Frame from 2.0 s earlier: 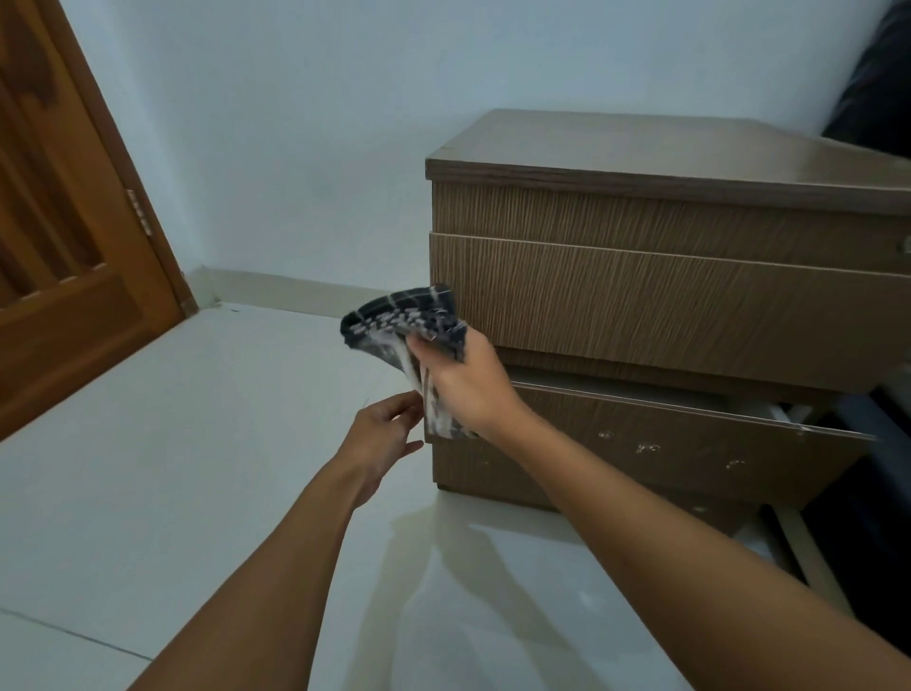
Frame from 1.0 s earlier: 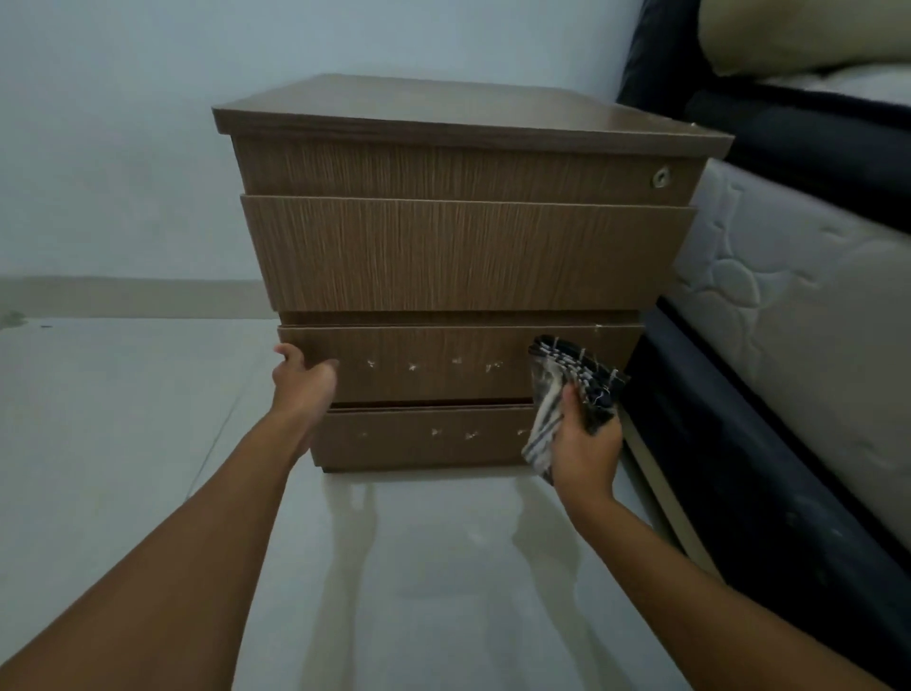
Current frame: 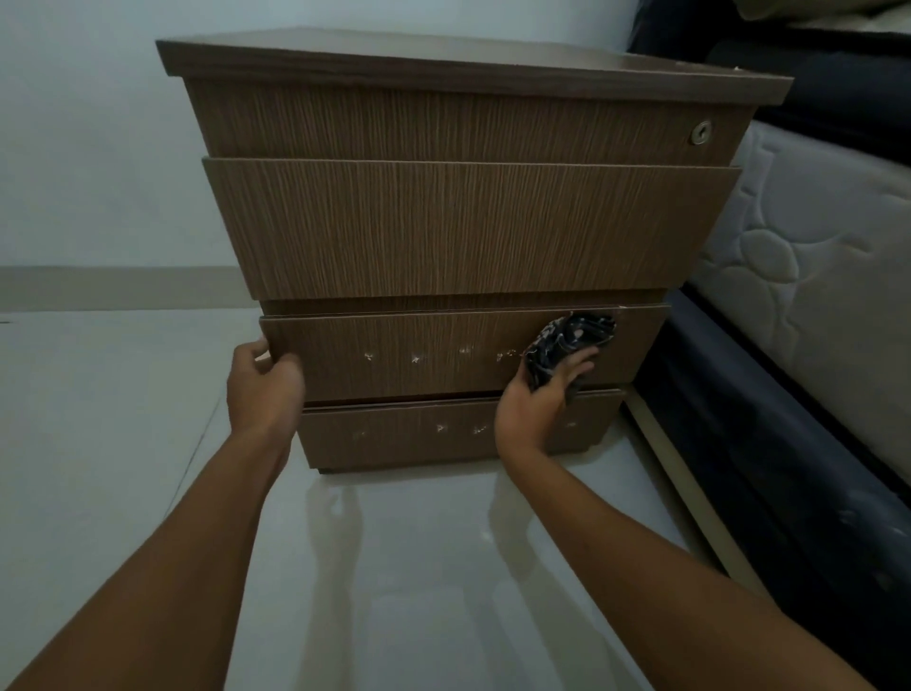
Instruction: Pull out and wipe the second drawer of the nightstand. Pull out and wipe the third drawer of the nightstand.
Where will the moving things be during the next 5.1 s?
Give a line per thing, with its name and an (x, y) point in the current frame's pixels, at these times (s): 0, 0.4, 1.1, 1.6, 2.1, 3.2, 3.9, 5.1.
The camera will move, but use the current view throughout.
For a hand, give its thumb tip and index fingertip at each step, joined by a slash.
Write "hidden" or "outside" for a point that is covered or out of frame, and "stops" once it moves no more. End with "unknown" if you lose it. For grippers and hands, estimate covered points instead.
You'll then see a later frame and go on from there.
black and white plaid rag: (565, 345) (449, 360) (219, 358) (312, 486) (281, 470) (396, 494) (512, 476) (588, 410)
third wooden drawer: (455, 432) (455, 432) (455, 432) (455, 432) (455, 432) (466, 429) (465, 434) (462, 457)
left hand: (290, 356)/(271, 334) (274, 359)/(279, 342) (188, 350)/(248, 337) (214, 361)/(274, 363) (225, 358)/(278, 363) (289, 412)/(289, 416) (303, 406)/(290, 420) (304, 434)/(299, 437)
right hand: (523, 358)/(595, 330) (417, 394)/(462, 335) (230, 412)/(201, 327) (321, 468)/(306, 447) (282, 435)/(275, 436) (386, 459)/(391, 467) (502, 448)/(512, 446) (594, 426)/(585, 415)

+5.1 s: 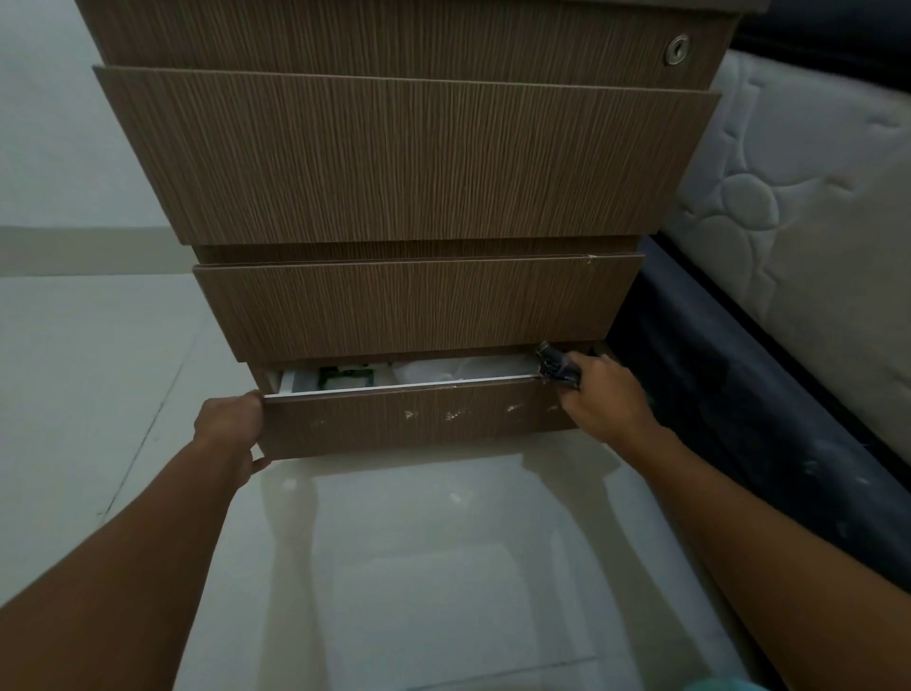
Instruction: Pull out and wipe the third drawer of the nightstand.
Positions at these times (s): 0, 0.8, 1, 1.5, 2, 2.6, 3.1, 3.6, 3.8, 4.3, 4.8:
black and white plaid rag: (559, 368) (536, 385) (489, 390) (362, 403) (238, 411) (198, 337) (376, 432) (466, 464) (554, 432) (580, 388) (499, 389)
third wooden drawer: (427, 417) (429, 418) (430, 416) (437, 410) (438, 413) (443, 411) (439, 409) (426, 392) (425, 394) (424, 393) (431, 390)
left hand: (260, 396)/(258, 400) (260, 393)/(261, 402) (260, 393)/(258, 402) (217, 385)/(248, 404) (165, 397)/(247, 419) (191, 410)/(250, 422) (244, 406)/(254, 413) (254, 372)/(253, 393) (256, 369)/(254, 390) (262, 374)/(256, 389) (265, 376)/(267, 387)
right hand: (566, 385)/(557, 374) (538, 410)/(518, 365) (493, 413)/(473, 367) (374, 443)/(356, 375) (243, 429)/(218, 385) (199, 316)/(183, 311) (378, 393)/(377, 400) (459, 442)/(472, 431) (541, 443)/(557, 425) (563, 385)/(577, 384) (464, 405)/(515, 385)

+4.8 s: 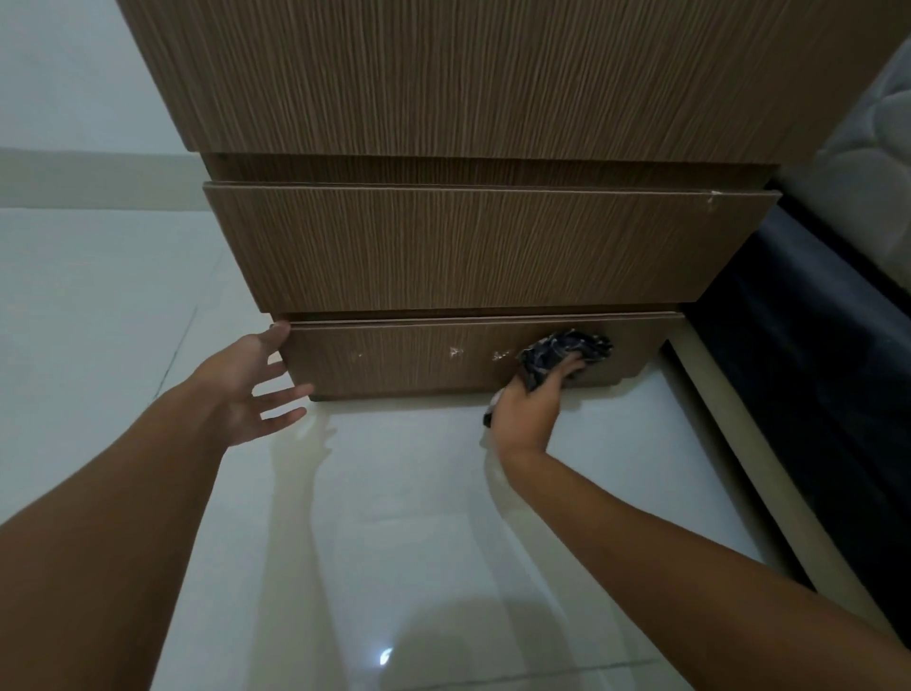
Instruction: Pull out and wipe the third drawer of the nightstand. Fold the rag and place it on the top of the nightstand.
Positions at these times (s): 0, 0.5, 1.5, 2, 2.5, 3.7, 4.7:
black and white plaid rag: (558, 356) (419, 369) (343, 472) (237, 419) (303, 402) hidden outside
left hand: (290, 330)/(292, 343) (290, 330)/(293, 346) (286, 322)/(286, 345) (283, 319)/(283, 340) (254, 316)/(290, 355) unknown
right hand: (517, 373)/(576, 352) (387, 403)/(433, 351) (350, 441)/(356, 437) (242, 395)/(230, 389) (320, 378)/(311, 353) unknown

